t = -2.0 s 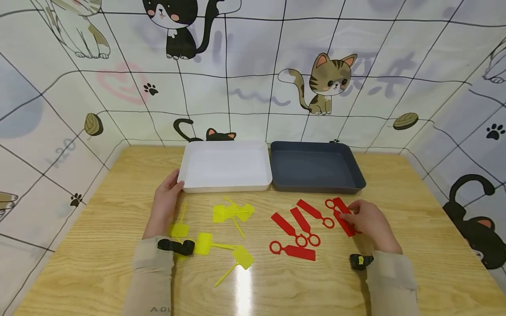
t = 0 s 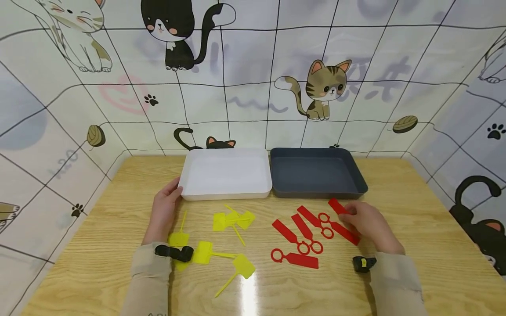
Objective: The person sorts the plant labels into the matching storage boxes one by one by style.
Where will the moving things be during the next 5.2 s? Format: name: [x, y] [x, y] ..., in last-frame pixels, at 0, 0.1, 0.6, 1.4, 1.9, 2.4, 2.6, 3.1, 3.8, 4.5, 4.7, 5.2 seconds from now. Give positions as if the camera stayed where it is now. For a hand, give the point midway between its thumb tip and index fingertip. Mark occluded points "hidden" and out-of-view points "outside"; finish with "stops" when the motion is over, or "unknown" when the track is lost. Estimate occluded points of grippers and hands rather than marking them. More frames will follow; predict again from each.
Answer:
red plant label with ring: [342, 211] [341, 210] [347, 198] [338, 175] [346, 174] [347, 178] [345, 181] [346, 181] [337, 182] stops
right hand: [345, 217] [345, 217] [355, 194] [344, 176] [348, 179] [349, 185] [348, 186] [346, 191] [347, 190] [343, 186] [333, 193] [330, 216]

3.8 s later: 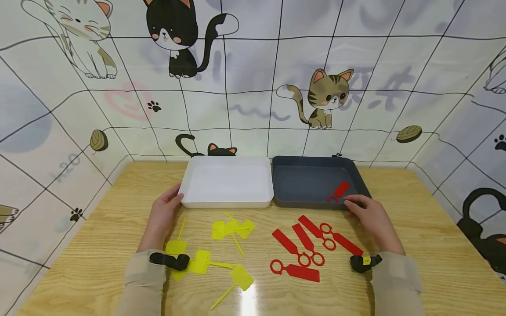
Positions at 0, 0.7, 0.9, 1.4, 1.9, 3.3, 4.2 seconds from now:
right hand: [349, 200] [346, 196] [335, 203] [332, 227] [331, 233] [327, 229] [333, 219]

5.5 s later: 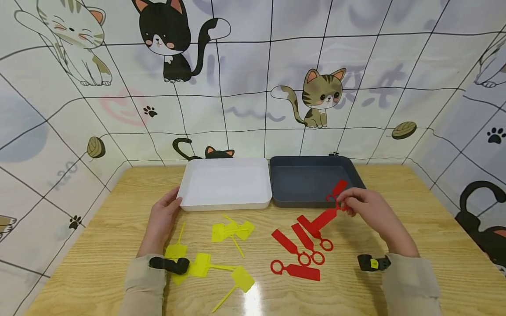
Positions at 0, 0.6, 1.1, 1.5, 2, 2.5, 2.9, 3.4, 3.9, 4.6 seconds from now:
red plant label with ring: [327, 216] [325, 186] [332, 182] [337, 183] stops
right hand: [344, 200] [348, 188] [352, 190] [353, 192] [353, 192] [350, 194] [352, 192] [351, 192] [349, 194] [324, 207]

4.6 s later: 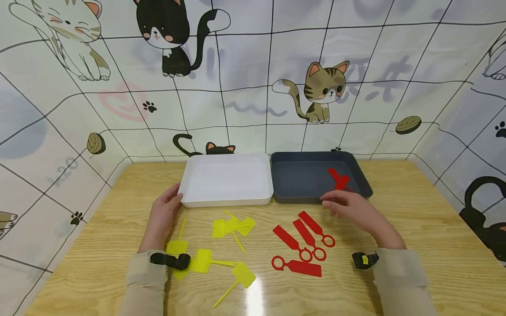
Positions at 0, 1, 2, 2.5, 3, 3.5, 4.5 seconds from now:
right hand: [326, 203] [307, 225] [311, 229] [311, 229] [312, 229] [313, 229] [315, 225]

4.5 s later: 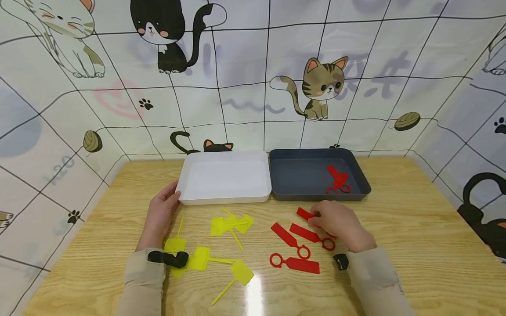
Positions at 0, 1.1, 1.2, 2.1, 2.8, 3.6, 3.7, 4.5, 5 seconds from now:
red plant label with ring: [312, 219] [321, 189] [325, 185] [328, 178] [321, 187] stops
right hand: [313, 223] [328, 177] [333, 176] [338, 179] [332, 188] [327, 191] [327, 191] [324, 191] [311, 203]

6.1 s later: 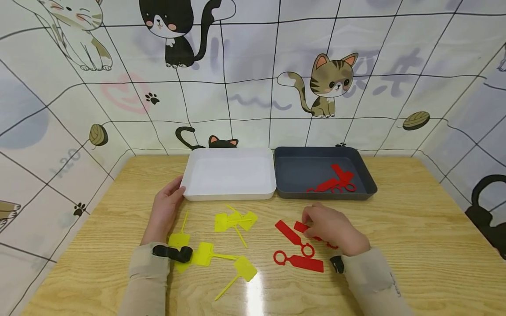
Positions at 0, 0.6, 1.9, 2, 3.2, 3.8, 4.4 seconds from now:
red plant label with ring: [311, 232] [309, 230] [310, 227] [310, 227] [318, 222] [314, 207] [318, 187]
right hand: [308, 231] [309, 230] [312, 228] [312, 228] [315, 213] [317, 198] [328, 178]

